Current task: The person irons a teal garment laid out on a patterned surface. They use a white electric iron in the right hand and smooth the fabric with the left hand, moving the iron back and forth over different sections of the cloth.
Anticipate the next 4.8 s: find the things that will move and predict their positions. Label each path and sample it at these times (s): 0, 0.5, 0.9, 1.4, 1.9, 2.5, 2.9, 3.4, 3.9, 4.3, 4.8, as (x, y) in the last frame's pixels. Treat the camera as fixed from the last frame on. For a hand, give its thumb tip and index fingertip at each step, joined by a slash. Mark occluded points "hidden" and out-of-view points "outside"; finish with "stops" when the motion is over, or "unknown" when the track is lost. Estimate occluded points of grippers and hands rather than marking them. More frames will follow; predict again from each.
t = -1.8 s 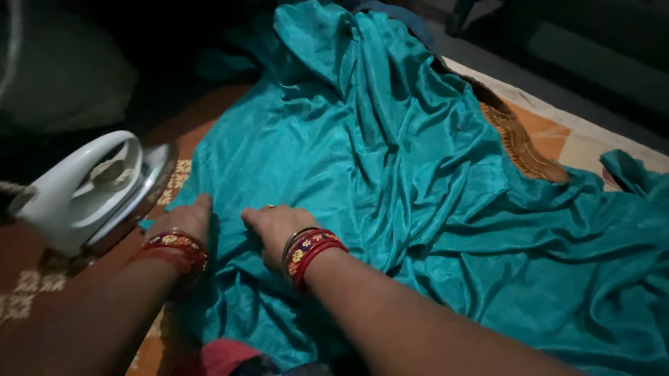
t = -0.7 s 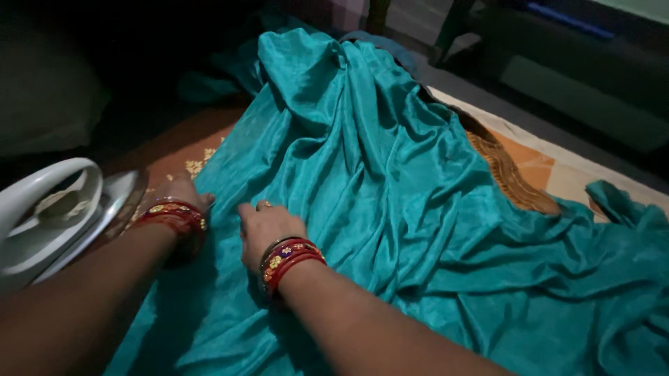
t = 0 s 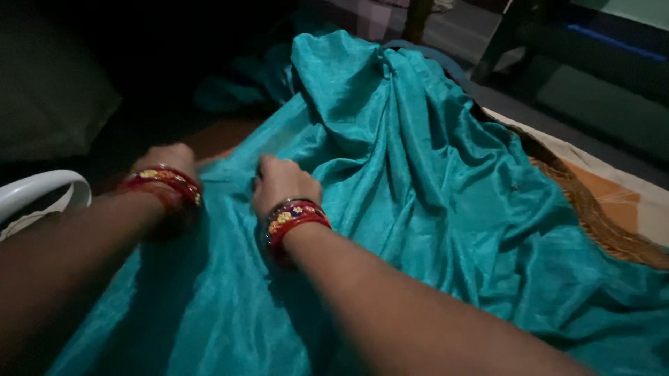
teal satin garment: (402, 235) (414, 237) (431, 249) (437, 249) (456, 265) (460, 259) (469, 264) (447, 266) (446, 273) (448, 285) (432, 274)
white electric iron: (42, 204) (42, 204) (42, 204) (42, 204) (42, 204) (42, 204) (42, 204) (42, 204) (42, 204) (42, 204) (63, 259)
left hand: (193, 181)/(183, 181) (263, 203)/(252, 179) (331, 277)/(319, 223) outside/(390, 345) outside outside (374, 323)/(370, 292) (196, 320)/(162, 293) outside/(82, 349) outside/(2, 371) (33, 284)/(3, 225)
right hand: (260, 178)/(264, 177) (282, 193)/(290, 143) (349, 249)/(365, 220) (433, 292)/(424, 243) (444, 307)/(427, 268) (509, 332)/(486, 281) (457, 315)/(456, 277) outside/(225, 325) outside outside outside/(178, 325)

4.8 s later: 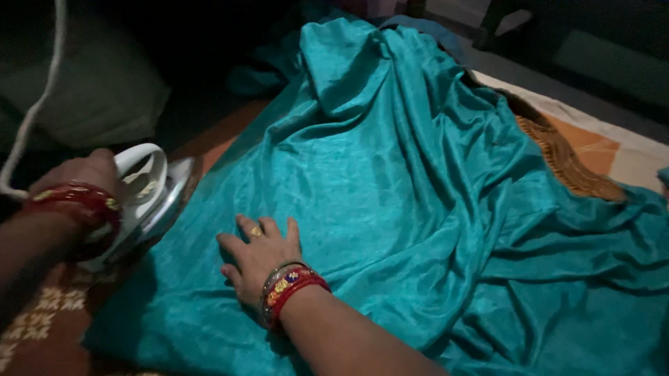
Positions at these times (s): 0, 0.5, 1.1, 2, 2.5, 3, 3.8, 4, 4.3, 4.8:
white electric iron: (136, 204) (230, 181) (287, 197) (261, 186) (256, 161) (244, 189) (258, 197) (274, 200) (299, 162) (296, 182)
left hand: (128, 211)/(104, 175) (229, 183)/(218, 149) (289, 188)/(284, 149) (250, 179)/(250, 141) (246, 141)/(255, 108) (228, 183)/(232, 143) (256, 183)/(265, 152) (268, 186)/(286, 161) (303, 144)/(314, 112) (293, 164)/(310, 142)
right hand: (226, 272)/(221, 236) (322, 221)/(331, 191) (334, 218)/(346, 183) (329, 188)/(325, 163) (342, 191)/(340, 174) (325, 181)/(330, 165) (351, 180)/(352, 164) (361, 175)/(363, 157) (369, 172)/(372, 154) (385, 183)/(393, 162)

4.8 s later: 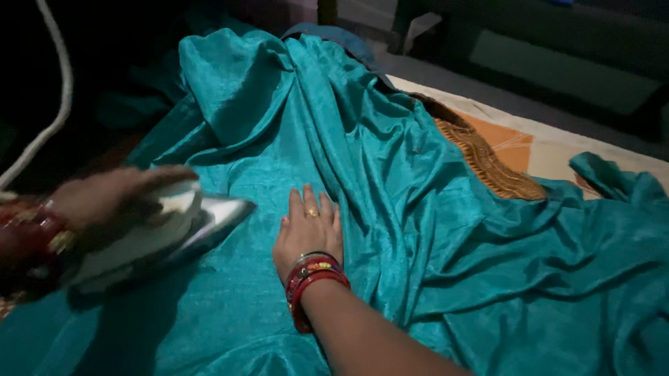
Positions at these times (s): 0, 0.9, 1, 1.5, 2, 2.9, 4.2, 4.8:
teal satin garment: (334, 225) (338, 219) (343, 223) (343, 222) (337, 220) (344, 221) (359, 219) (362, 222)
white electric iron: (162, 238) (174, 209) (161, 233) (115, 291) (132, 237) (95, 251) (186, 262) (202, 264)
left hand: (159, 213)/(187, 179) (182, 182)/(194, 140) (170, 208)/(184, 161) (114, 272)/(152, 230) (142, 207)/(142, 164) (93, 223)/(91, 179) (194, 235)/(214, 198) (202, 254)/(236, 206)
right hand: (287, 219)/(297, 189) (308, 232)/(305, 220) (289, 227)/(290, 214) (259, 200)/(262, 189) (273, 194)/(278, 182) (229, 222)/(229, 193) (306, 221)/(314, 217) (323, 214)/(330, 216)

